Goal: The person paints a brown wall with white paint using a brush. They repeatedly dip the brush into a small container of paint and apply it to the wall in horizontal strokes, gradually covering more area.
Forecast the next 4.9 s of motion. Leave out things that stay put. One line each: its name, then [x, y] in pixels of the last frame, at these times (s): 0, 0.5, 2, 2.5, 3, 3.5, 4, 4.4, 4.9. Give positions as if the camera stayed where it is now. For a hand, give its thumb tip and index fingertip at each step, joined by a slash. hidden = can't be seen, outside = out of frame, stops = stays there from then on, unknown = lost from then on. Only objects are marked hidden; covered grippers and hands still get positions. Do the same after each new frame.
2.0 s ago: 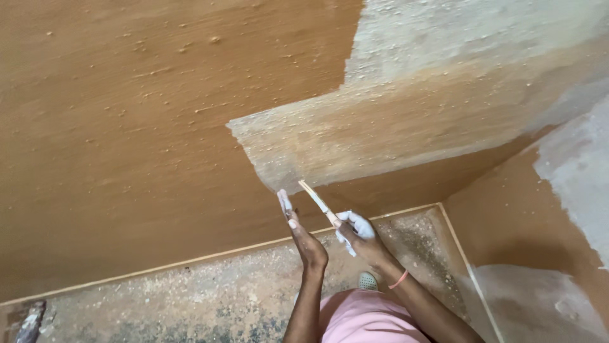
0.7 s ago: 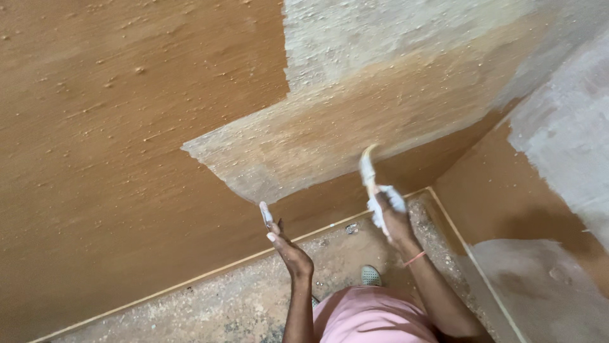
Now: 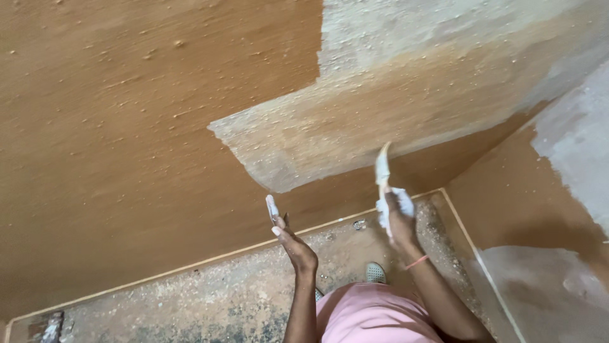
flat paintbrush with pale handle: [383, 183] [352, 194] [374, 189] [352, 192] [364, 188] [409, 178] [416, 173] [389, 184] [340, 205]
left hand: [274, 228]/[269, 200] [261, 231]/[256, 204] [290, 219]/[286, 195] [310, 215]/[302, 191] [323, 208]/[311, 187] [342, 206]/[315, 187] [345, 207]/[315, 191] [345, 207]/[314, 190] [316, 217]/[287, 199]
right hand: [388, 190]/[382, 191] [352, 204]/[348, 205] [375, 197]/[365, 198] [360, 202]/[351, 205] [371, 200]/[363, 202] [405, 187]/[397, 189] [416, 183]/[404, 188] [397, 194]/[388, 197] [350, 210]/[344, 213]

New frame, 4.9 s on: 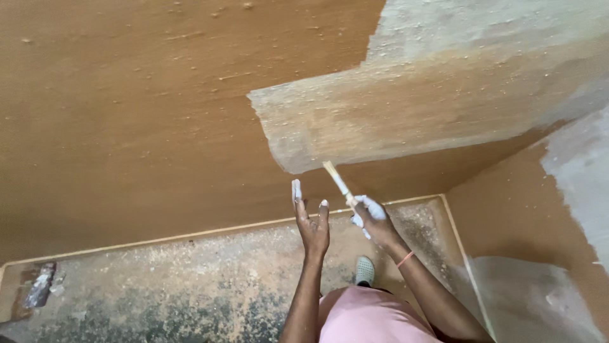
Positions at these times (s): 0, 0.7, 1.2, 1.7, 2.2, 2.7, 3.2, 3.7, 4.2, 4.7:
flat paintbrush with pale handle: [347, 195] [310, 202] [312, 190] [333, 184] [329, 174] [300, 180] [289, 189] [302, 167] [328, 157] [287, 175]
left hand: [325, 203]/[298, 182] [306, 219]/[283, 195] [286, 225]/[260, 205] [287, 215]/[262, 195] [280, 210]/[257, 188] [274, 209]/[251, 187] [271, 209]/[246, 187] [273, 206]/[246, 184] [266, 204]/[239, 182] [261, 209]/[234, 187]
right hand: [357, 201]/[350, 204] [318, 208]/[313, 211] [311, 203]/[308, 204] [327, 196]/[324, 197] [328, 191]/[324, 193] [306, 195]/[305, 200] [290, 196]/[294, 205] [303, 188]/[307, 192] [323, 174]/[324, 177] [286, 187]/[293, 192]

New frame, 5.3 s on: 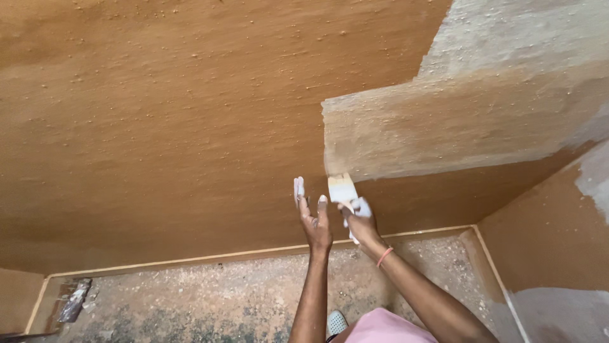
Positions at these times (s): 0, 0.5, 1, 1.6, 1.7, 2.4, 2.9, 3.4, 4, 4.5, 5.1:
flat paintbrush with pale handle: [344, 196] [354, 153] [347, 199] [340, 144] [343, 159] [346, 136] [365, 137] [346, 145] [418, 126] [445, 140] [368, 175]
left hand: [323, 198]/[302, 180] [323, 201]/[302, 182] [325, 202]/[304, 183] [329, 202]/[308, 183] [329, 202]/[308, 182] [330, 204]/[311, 183] [329, 205]/[312, 184] [324, 210]/[307, 190] [319, 219]/[302, 199] [330, 238]/[308, 221] [346, 306]/[322, 297]
right hand: [341, 205]/[346, 207] [351, 176]/[356, 172] [343, 205]/[348, 209] [338, 163]/[343, 162] [339, 172]/[344, 172] [348, 163]/[352, 157] [387, 149]/[369, 155] [356, 163]/[350, 167] [423, 146]/[414, 146] [442, 155]/[434, 157] [365, 180]/[367, 180]

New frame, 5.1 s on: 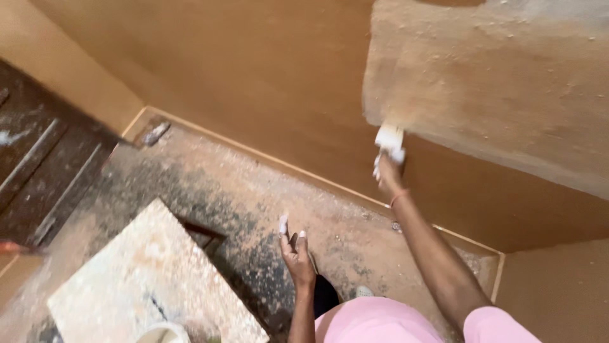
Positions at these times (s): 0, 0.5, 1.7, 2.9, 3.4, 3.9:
flat paintbrush with pale handle: [389, 142] [416, 92] [228, 291] [235, 291] [226, 290] [217, 293]
left hand: [301, 236]/[285, 219] [266, 304]/[245, 297] [237, 324]/outside [238, 314]/[205, 332] stops
right hand: [383, 146]/[386, 147] [404, 112]/[408, 111] [234, 291]/[238, 289] [240, 291]/[247, 284] [230, 285]/[233, 282] [226, 290]/[222, 285]

